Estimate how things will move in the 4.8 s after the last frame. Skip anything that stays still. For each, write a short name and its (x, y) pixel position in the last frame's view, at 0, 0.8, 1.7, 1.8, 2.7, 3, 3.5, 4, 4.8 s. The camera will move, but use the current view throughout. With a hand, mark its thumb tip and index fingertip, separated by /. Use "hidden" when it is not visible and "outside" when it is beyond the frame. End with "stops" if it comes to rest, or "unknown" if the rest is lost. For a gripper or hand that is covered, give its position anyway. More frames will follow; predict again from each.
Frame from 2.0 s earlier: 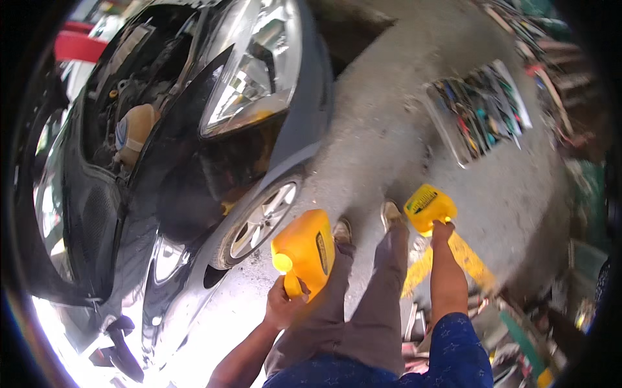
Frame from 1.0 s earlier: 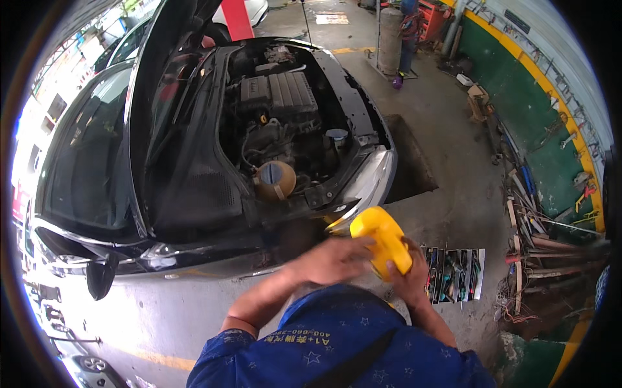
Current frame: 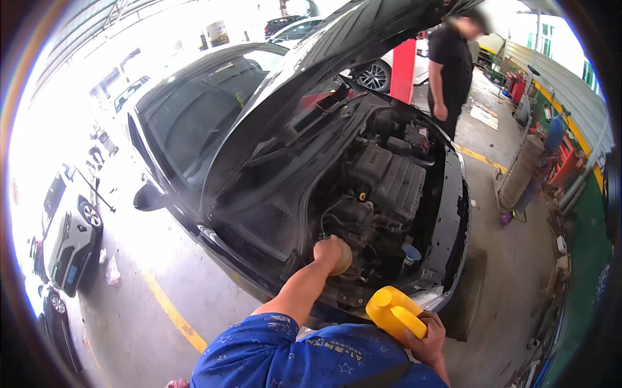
yellow jug cap: (383, 298) (387, 293) (390, 290) (391, 289) (388, 290) (385, 291) (388, 290) (385, 291) (388, 285)
left hand: (337, 245)/(332, 240) (336, 243)/(324, 237) (338, 255)/(328, 241) (341, 250)/(325, 242) (317, 262)/(333, 245) (334, 261)/(325, 245) (332, 251)/(331, 237) (326, 264)/(330, 247) (321, 257)/(329, 240)
right hand: (406, 330)/(416, 323) (413, 324)/(421, 317) (407, 327)/(418, 320) (407, 327)/(418, 320) (407, 327)/(418, 320) (405, 326)/(416, 319) (407, 328)/(418, 320) (405, 328)/(417, 319) (399, 321)/(413, 308)

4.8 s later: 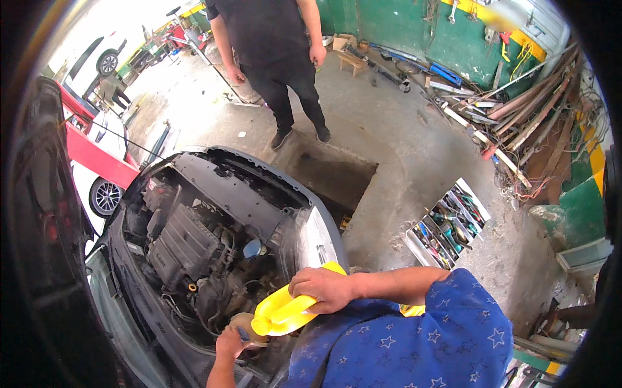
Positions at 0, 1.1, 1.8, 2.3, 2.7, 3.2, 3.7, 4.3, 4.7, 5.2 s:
yellow coolant jug: (292, 307) (286, 311) (288, 309) (287, 310) (286, 308) (288, 305) (287, 305) (278, 312) (281, 319) (278, 326)
blue reservoir cap: (241, 334) (241, 335) (237, 332) (241, 334) (240, 333) (237, 349) (238, 373) (227, 379) stops
yellow jug cap: (260, 326) (259, 330) (272, 321) (271, 320) (270, 319) (274, 315) (270, 315) (260, 323) hidden hidden
left hand: (250, 340)/(235, 329) (241, 328)/(227, 333) (249, 326)/(232, 331) (253, 331)/(229, 324) (251, 330)/(229, 330) (238, 347)/(229, 349) (232, 376)/(228, 379) (266, 337)/(238, 324) (269, 325)/(252, 321) (271, 339)/(255, 328)
right hand: (307, 312)/(294, 297) (304, 315)/(292, 302) (310, 306)/(304, 294) (308, 305)/(302, 294) (309, 303)/(302, 292) (307, 297)/(300, 287) (305, 298)/(298, 286) (297, 307)/(292, 296) (296, 316)/(292, 304) (297, 323)/(290, 310)

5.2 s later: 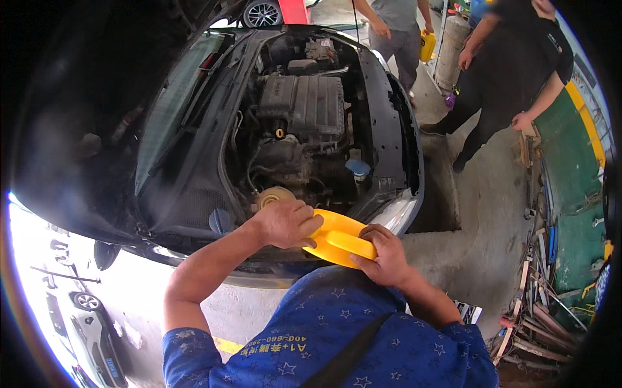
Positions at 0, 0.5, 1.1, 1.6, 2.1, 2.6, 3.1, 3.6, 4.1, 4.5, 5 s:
yellow coolant jug: (338, 239) (338, 235) (335, 235) (335, 237) (333, 240) (329, 238) (348, 236) (349, 228) (357, 220) (345, 232) (334, 239)
yellow jug cap: hidden hidden (305, 221) (307, 225) (306, 231) (300, 229) (315, 225) (317, 222) (324, 218) (309, 228) (301, 233)
left hand: (314, 240)/(322, 219) (316, 238)/(315, 213) (315, 246)/(315, 216) (314, 250)/(316, 222) (308, 254)/(309, 228) (311, 254)/(306, 222) (330, 242)/(327, 217) (331, 237)/(331, 211) (343, 226)/(335, 205) (331, 238)/(326, 215) (306, 253)/(307, 222)
right hand: (354, 254)/(363, 240) (353, 255)/(362, 239) (348, 254)/(353, 237) (348, 255)/(354, 239) (347, 258)/(351, 240) (347, 255)/(350, 238) (362, 244)/(357, 223) outside outside (368, 253)/(361, 219) (347, 252)/(355, 232)

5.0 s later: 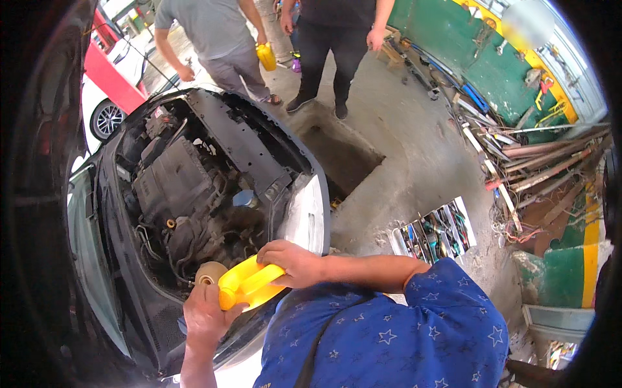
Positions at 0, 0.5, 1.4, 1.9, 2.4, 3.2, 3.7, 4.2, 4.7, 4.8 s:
yellow coolant jug: (253, 283) (253, 285) (236, 278) (222, 266) (216, 248) (215, 252) stops
yellow jug cap: (225, 299) (222, 303) (233, 310) (238, 313) hidden hidden hidden hidden hidden hidden
left hand: (243, 309)/(222, 288) (232, 306)/(216, 291) (278, 301)/(256, 275) (242, 301)/(227, 303) (223, 319)/(220, 320) stops
right hand: (273, 282)/(262, 264) (271, 286)/(260, 268) (221, 277)/(214, 256) (207, 253)/(186, 251) (197, 249)/(187, 252) (197, 258)/(192, 260) (194, 263)/(189, 263) stops

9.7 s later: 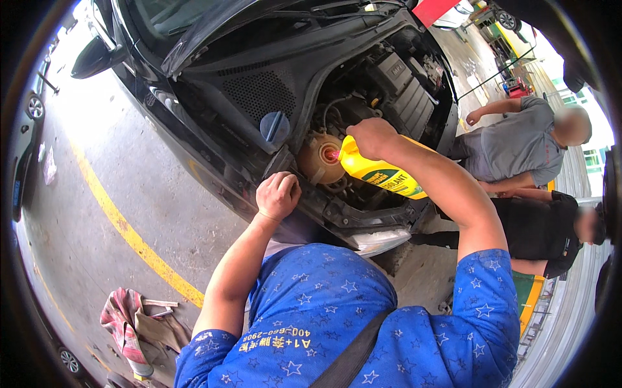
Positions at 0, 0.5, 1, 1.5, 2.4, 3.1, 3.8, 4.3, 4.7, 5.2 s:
yellow coolant jug: (384, 168) (386, 166) (387, 165) (387, 164) (388, 160) (386, 147) (384, 148) (290, 247) (68, 222) (35, 159)
yellow jug cap: hidden hidden hidden hidden hidden hidden (266, 208) (230, 224) (54, 225) hidden
left hand: (296, 183)/(295, 179) (297, 183)/(296, 180) (297, 184)/(296, 180) (297, 182)/(296, 179) (299, 184)/(297, 181) (303, 190)/(301, 184) (269, 206)/(267, 196) (248, 243)/(229, 205) (61, 223)/(50, 211) unknown
right hand: (359, 145)/(357, 137) (358, 145)/(357, 138) (355, 145)/(355, 138) (353, 143)/(354, 137) (353, 142)/(351, 136) (338, 136)/(337, 132) (339, 135)/(337, 129) (317, 216)/(298, 191) (78, 219)/(64, 203) (40, 154)/(36, 145)

